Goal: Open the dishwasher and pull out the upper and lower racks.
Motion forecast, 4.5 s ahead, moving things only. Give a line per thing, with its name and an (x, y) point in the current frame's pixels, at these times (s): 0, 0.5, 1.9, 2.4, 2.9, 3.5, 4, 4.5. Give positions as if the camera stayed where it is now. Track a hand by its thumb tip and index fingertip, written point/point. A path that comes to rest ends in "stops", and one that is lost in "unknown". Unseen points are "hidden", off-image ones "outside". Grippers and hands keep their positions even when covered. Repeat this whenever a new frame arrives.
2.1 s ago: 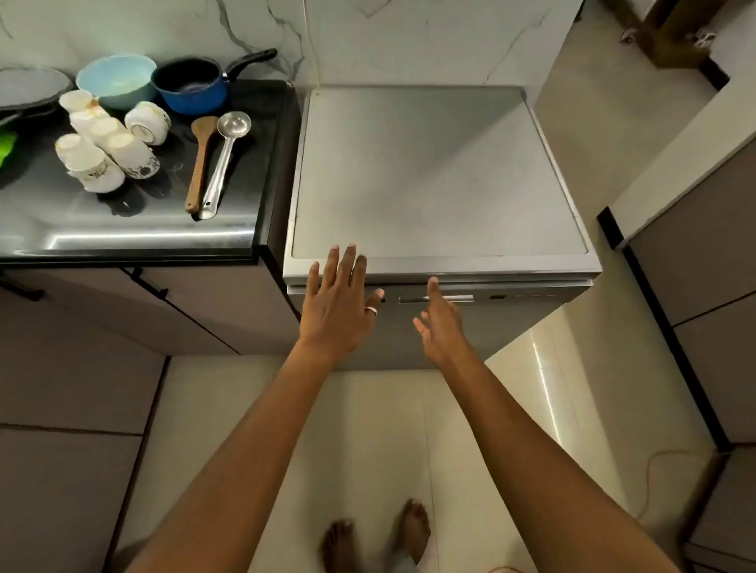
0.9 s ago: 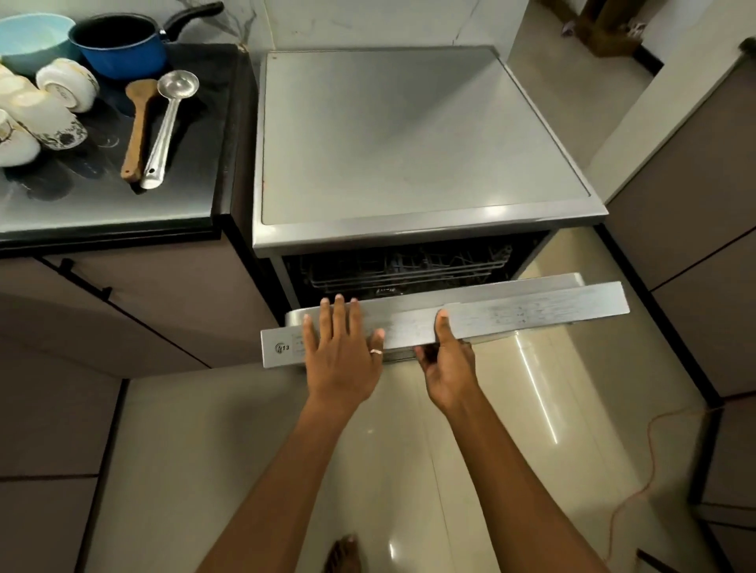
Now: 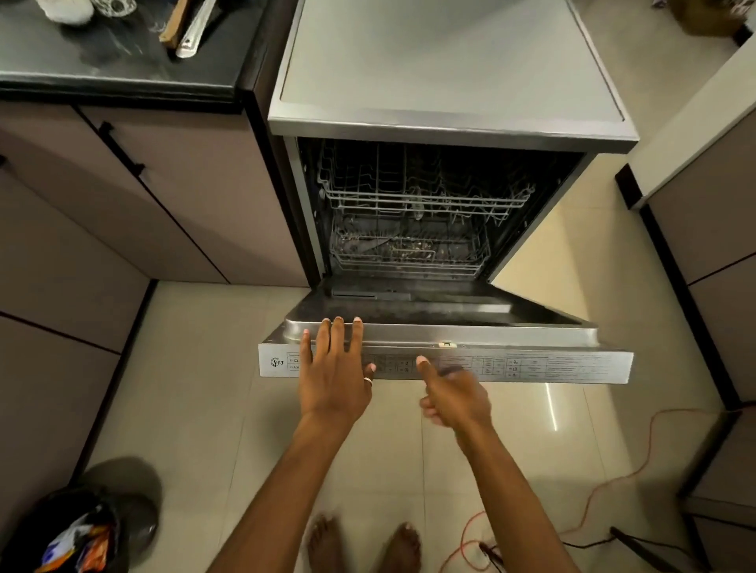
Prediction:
stainless steel dishwasher door: (439, 331) (438, 341) (415, 381) (411, 375) (409, 370) (409, 384) stops
left hand: (373, 362)/(356, 315) (380, 368)/(363, 344) (370, 476)/(365, 476) (372, 487)/(362, 486) (382, 461)/(372, 451) (396, 290)/(388, 250) (398, 207)/(390, 171) (396, 208)/(388, 204)
right hand: (426, 353)/(425, 386) (421, 371)/(431, 344) (400, 469)/(410, 488) (394, 476)/(404, 493) (394, 450)/(404, 457) (409, 291)/(424, 263) (408, 210)/(424, 175) (414, 207)/(421, 206)

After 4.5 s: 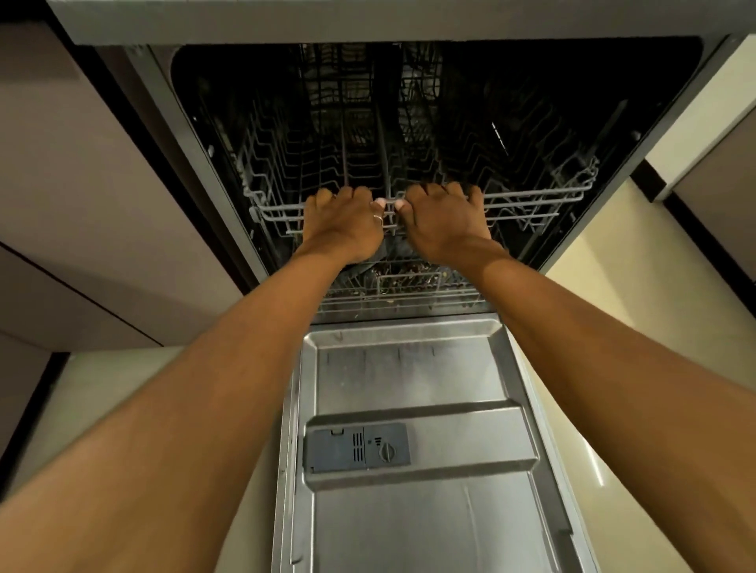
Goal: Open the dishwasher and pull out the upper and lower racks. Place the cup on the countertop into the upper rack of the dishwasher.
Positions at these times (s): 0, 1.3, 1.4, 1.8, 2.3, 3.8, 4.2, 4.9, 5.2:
upper wire dishwasher rack: (408, 154) (435, 299) (438, 312) (447, 351) (448, 347) (412, 304) stops
left hand: (376, 207)/(362, 205) (404, 496)/(379, 536) (409, 533)/outside outside outside unknown
right hand: (405, 202)/(416, 202) (458, 476)/(471, 508) (465, 513)/(479, 539) outside outside unknown

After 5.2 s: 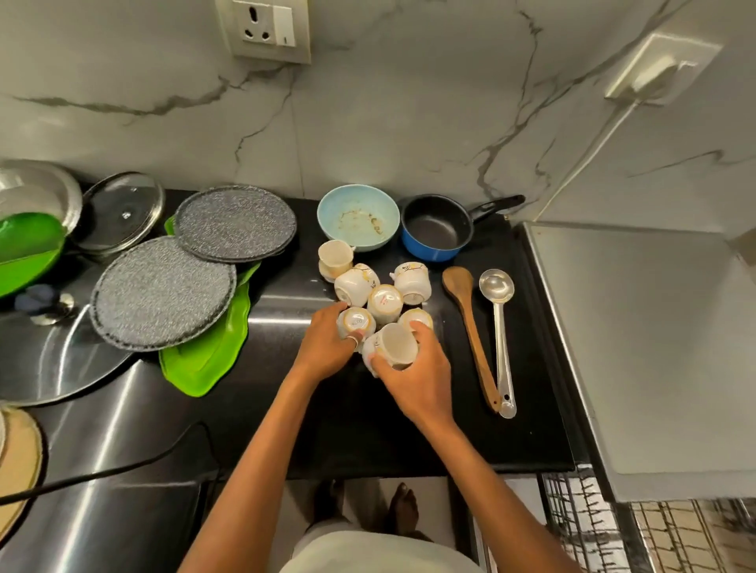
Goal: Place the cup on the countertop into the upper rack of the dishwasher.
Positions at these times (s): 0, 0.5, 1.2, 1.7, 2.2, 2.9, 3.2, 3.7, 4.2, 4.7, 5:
white teacup with gold pattern: (392, 347) (443, 351) outside outside outside outside outside outside outside outside outside
white teacup with orange pattern: (356, 324) (360, 326) (637, 550) outside outside outside outside outside outside outside outside
left hand: (354, 338)/(347, 312) (385, 337)/(355, 315) outside/(640, 520) outside outside outside outside outside outside outside (662, 541)/(667, 547)
right hand: (373, 351)/(405, 323) (463, 341)/(440, 326) outside/(734, 554) outside outside outside outside outside outside outside (724, 563)/(703, 549)

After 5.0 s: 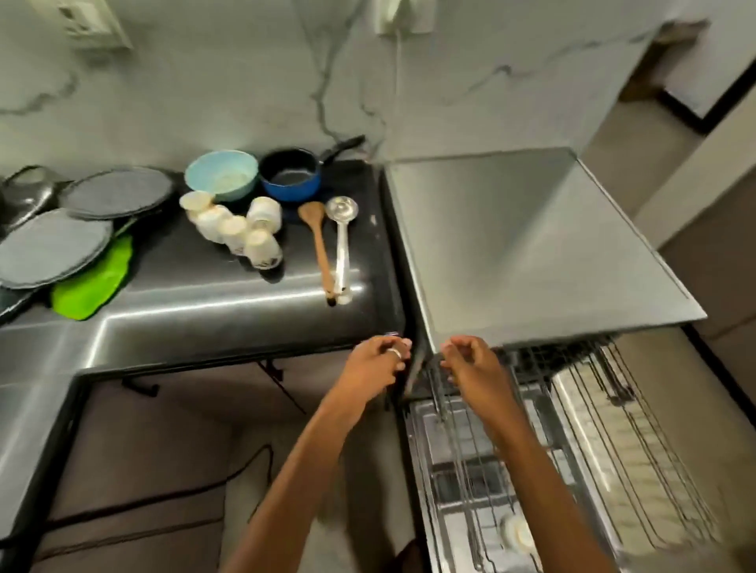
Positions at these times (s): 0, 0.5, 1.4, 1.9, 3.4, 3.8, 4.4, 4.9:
white floral cup: (236, 233) (236, 233) (181, 221) (166, 237) (502, 468) (519, 485) stops
white floral cup: (262, 248) (262, 248) (257, 245) (258, 244) (591, 477) (572, 487) (544, 482) (536, 484)
left hand: (408, 343)/(412, 347) (215, 239)/(204, 232) (201, 222)/(174, 208) (158, 226)/(166, 236) (515, 488)/(496, 449) (518, 504)/(525, 469) (510, 504)/(525, 476) (512, 504)/(525, 478)
right hand: (441, 342)/(443, 345) (264, 254)/(274, 254) (242, 237)/(260, 218) (240, 240)/(260, 222) (593, 467)/(599, 466) (563, 483)/(585, 471) (536, 487)/(549, 470) (532, 494)/(537, 467)

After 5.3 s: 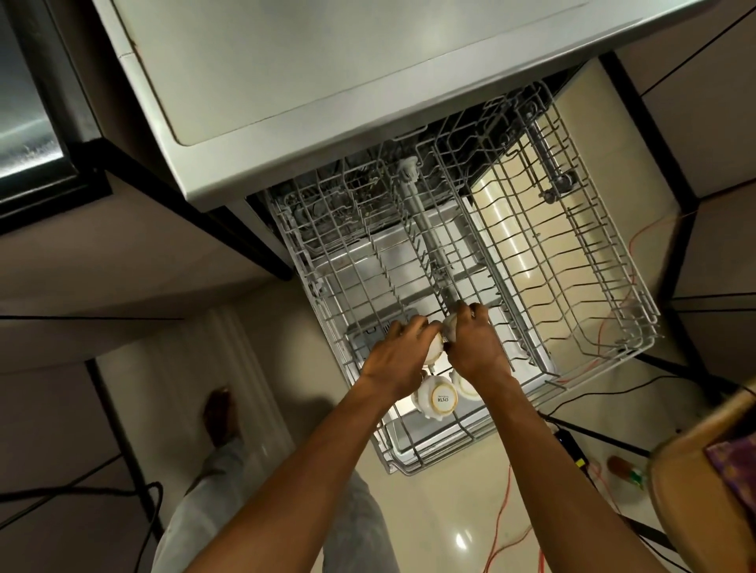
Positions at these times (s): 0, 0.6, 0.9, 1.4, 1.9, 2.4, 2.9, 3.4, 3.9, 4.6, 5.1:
white teacup with gold pattern: outside outside outside outside outside outside hidden hidden (43, 260) (405, 301) (407, 301)
white teacup with gold pattern: outside outside outside outside outside outside outside outside (441, 316) (484, 306) (477, 290)
left hand: (417, 373)/(436, 325) (390, 318)/(402, 267) (118, 238)/(119, 164) outside outside outside unknown
right hand: (450, 350)/(458, 304) (436, 285)/(455, 257) (186, 195)/(213, 180) outside outside outside outside unknown

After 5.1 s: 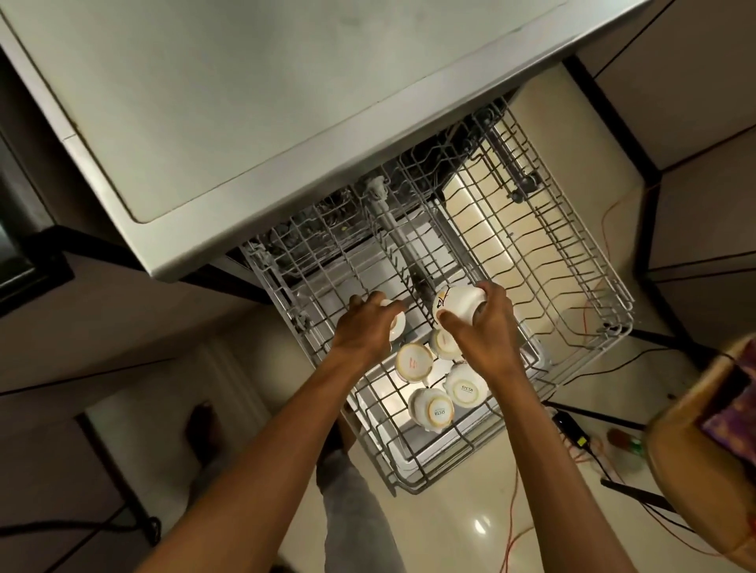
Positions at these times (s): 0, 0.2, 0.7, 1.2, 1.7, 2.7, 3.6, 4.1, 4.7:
white teacup with gold pattern: (392, 321) (398, 321) (397, 322) (397, 321) (396, 321) (387, 321) (379, 328) (380, 325) (342, 351)
white teacup with gold pattern: (458, 305) (440, 297) (422, 299) (424, 298) (421, 299) (428, 297) (423, 296) (422, 305) hidden
left hand: (382, 339)/(403, 301) (387, 331)/(410, 301) (386, 335)/(405, 301) (390, 341)/(406, 302) (389, 341)/(404, 300) (374, 351)/(377, 294) (366, 356)/(366, 312) (371, 351)/(367, 312) (311, 325)/(298, 271)
right hand: (438, 313)/(473, 284) (425, 318)/(446, 280) (421, 320)/(423, 276) (422, 320)/(427, 267) (425, 317)/(426, 269) (421, 335)/(442, 281) (421, 317)/(428, 274) (426, 335)/(420, 274) (348, 289)/(368, 260)

